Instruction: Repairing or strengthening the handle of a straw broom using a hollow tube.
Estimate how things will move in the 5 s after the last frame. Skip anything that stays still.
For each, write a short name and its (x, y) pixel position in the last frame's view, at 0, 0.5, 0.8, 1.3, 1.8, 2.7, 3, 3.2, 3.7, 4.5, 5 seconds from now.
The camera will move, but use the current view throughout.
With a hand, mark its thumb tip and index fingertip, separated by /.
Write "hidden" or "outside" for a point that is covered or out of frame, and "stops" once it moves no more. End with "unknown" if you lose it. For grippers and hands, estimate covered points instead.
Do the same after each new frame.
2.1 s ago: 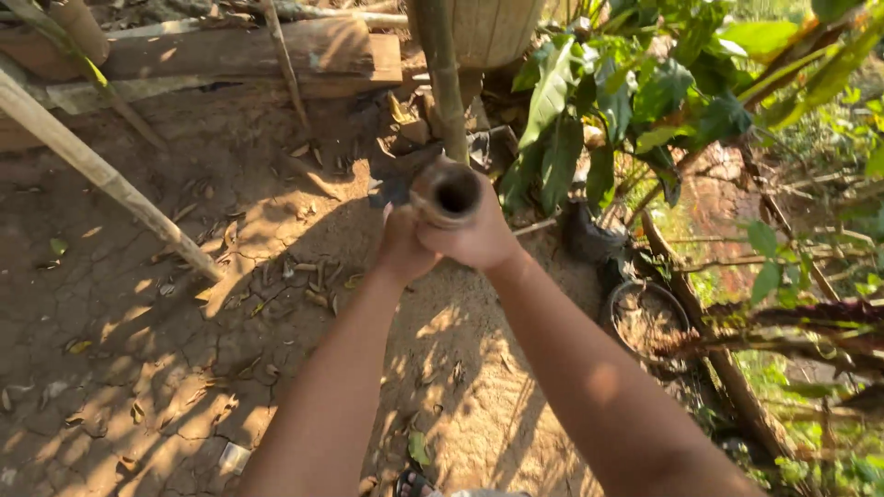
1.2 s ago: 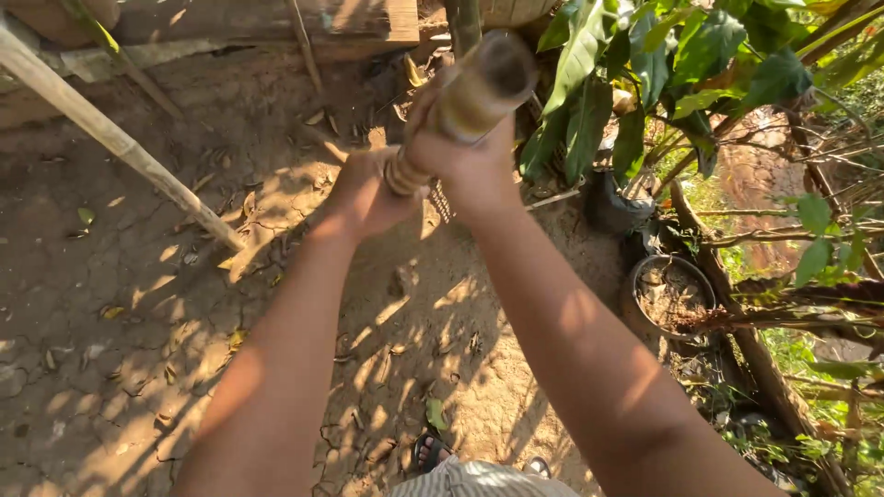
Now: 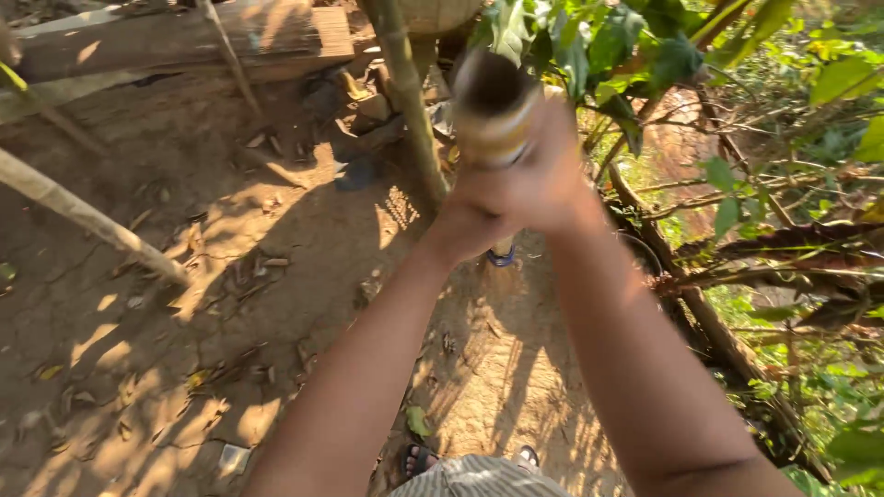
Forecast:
straw broom with yellow-striped tube handle: (497, 207) (595, 224) (631, 315) (660, 363) outside outside outside (271, 394) (314, 225) (54, 141) outside
left hand: (538, 206)/(531, 162) (598, 209)/(586, 195) (660, 294)/(649, 263) (638, 312)/(625, 312) (387, 469)/(373, 457) outside (344, 472)/(333, 446) (338, 372)/(298, 326) (370, 244)/(351, 224) (149, 161)/(102, 122) outside
right hand: (464, 180)/(472, 147) (681, 210)/(694, 156) (627, 291)/(635, 259) (808, 425)/(849, 414) outside outside outside (213, 455)/(207, 436) (287, 275)/(258, 239) (1, 172)/outside outside

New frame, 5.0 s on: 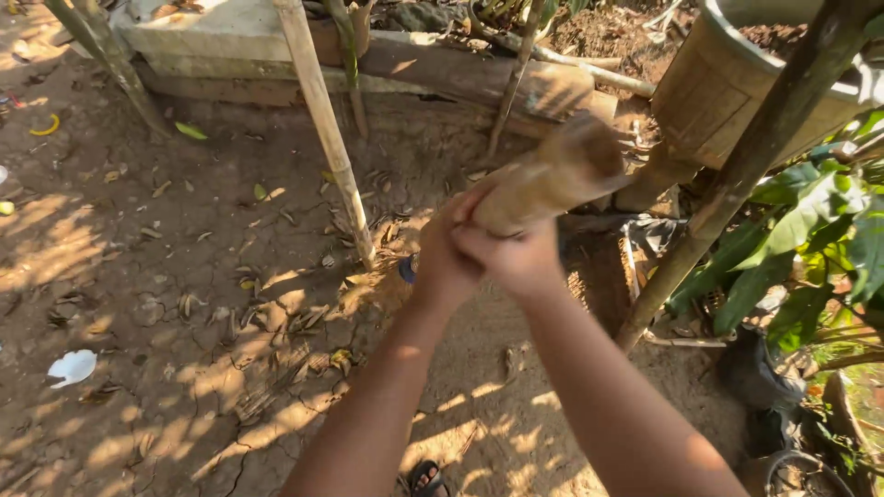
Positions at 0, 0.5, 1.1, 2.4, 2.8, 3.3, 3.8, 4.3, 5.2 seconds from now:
straw broom with yellow-striped tube handle: (500, 213) (494, 143) (493, 21) outside outside outside outside outside outside
left hand: (499, 227)/(493, 178) (498, 148)/(508, 136) (499, 39)/(496, 29) outside (521, 1)/outside outside outside outside outside
right hand: (459, 236)/(477, 200) (470, 137)/(477, 120) (469, 13)/(473, 0) outside outside outside outside outside outside

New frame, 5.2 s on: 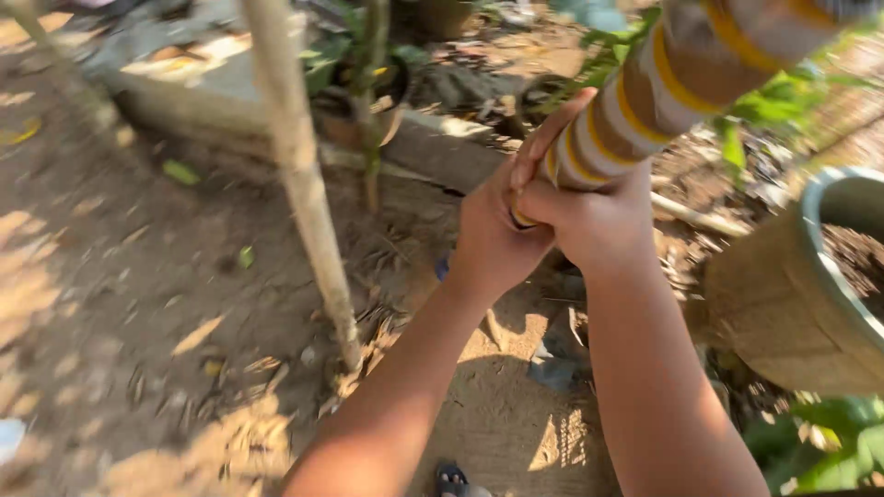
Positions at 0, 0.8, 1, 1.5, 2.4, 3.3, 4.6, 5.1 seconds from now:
straw broom with yellow-striped tube handle: (566, 166) outside outside outside hidden hidden hidden hidden
left hand: (566, 207)/(555, 157) outside outside outside unknown
right hand: (521, 191)/(545, 157) outside outside outside unknown

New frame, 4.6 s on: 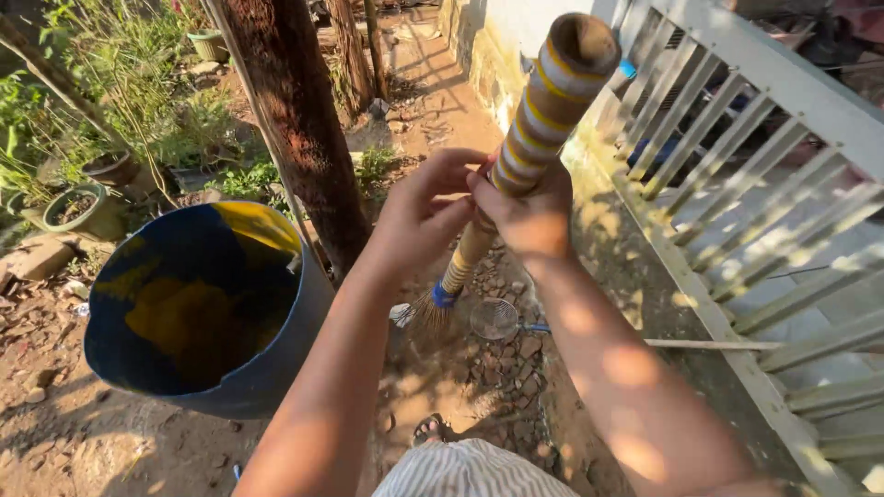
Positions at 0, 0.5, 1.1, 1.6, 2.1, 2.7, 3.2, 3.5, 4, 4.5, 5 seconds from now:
straw broom with yellow-striped tube handle: (500, 193) (431, 100) (443, 119) (422, 206) (461, 483) outside outside outside (10, 470) outside outside
left hand: (471, 202)/(483, 159) (442, 133)/(425, 90) (457, 148)/(439, 134) (425, 215)/(411, 214) (437, 469)/(423, 486) outside (234, 487)/outside outside (37, 454)/outside outside outside
right hand: (474, 170)/(493, 155) (406, 104)/(416, 92) (439, 111)/(435, 95) (407, 178)/(396, 160) (446, 401)/(412, 378) outside outside outside outside outside outside

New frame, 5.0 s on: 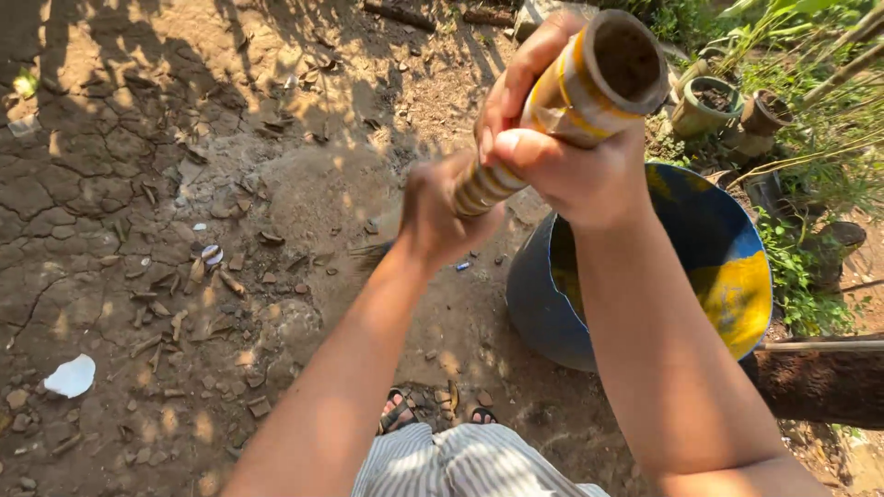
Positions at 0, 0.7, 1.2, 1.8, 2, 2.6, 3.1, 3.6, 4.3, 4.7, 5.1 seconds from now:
straw broom with yellow-striped tube handle: (481, 188) (312, 147) (314, 42) outside outside outside outside outside outside outside outside
left hand: (496, 196)/(484, 184) (337, 153)/(321, 155) (343, 87)/(335, 73) outside outside outside outside outside outside outside outside
right hand: (509, 137)/(526, 92) (323, 92)/(331, 54) outside outside outside outside outside outside outside outside outside

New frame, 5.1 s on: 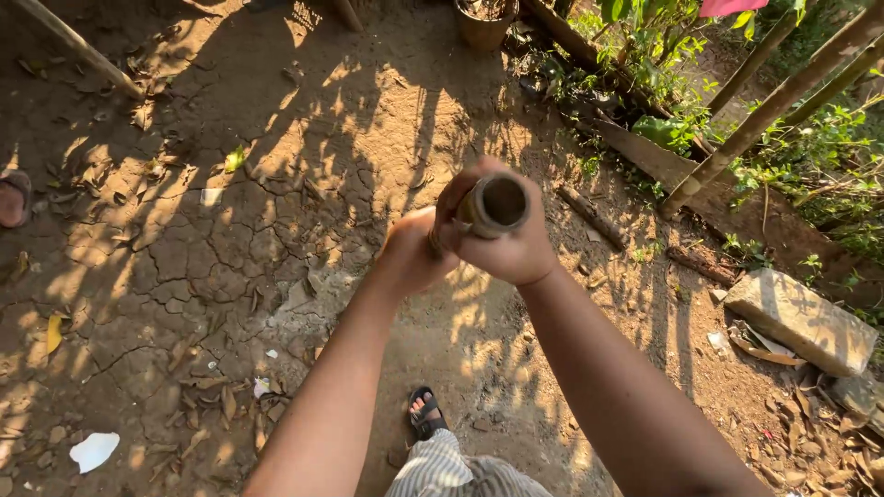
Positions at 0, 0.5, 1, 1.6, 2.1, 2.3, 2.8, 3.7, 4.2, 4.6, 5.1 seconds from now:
straw broom with yellow-striped tube handle: (463, 224) (488, 139) (607, 5) (713, 18) (730, 43) (756, 41) (676, 45) outside (399, 1) outside (766, 62)
left hand: (467, 250)/(463, 232) (497, 111)/(517, 122) (601, 45)/(593, 51) (694, 57)/(680, 62) (727, 86)/(712, 79) (731, 79)/(705, 94) (659, 78)/(655, 79) (487, 1)/outside (416, 23)/(414, 14) outside (758, 128)/(766, 90)
right hand: (449, 237)/(457, 209) (461, 136)/(472, 112) outside outside (727, 36)/(743, 14) outside outside outside outside outside (779, 34)/outside

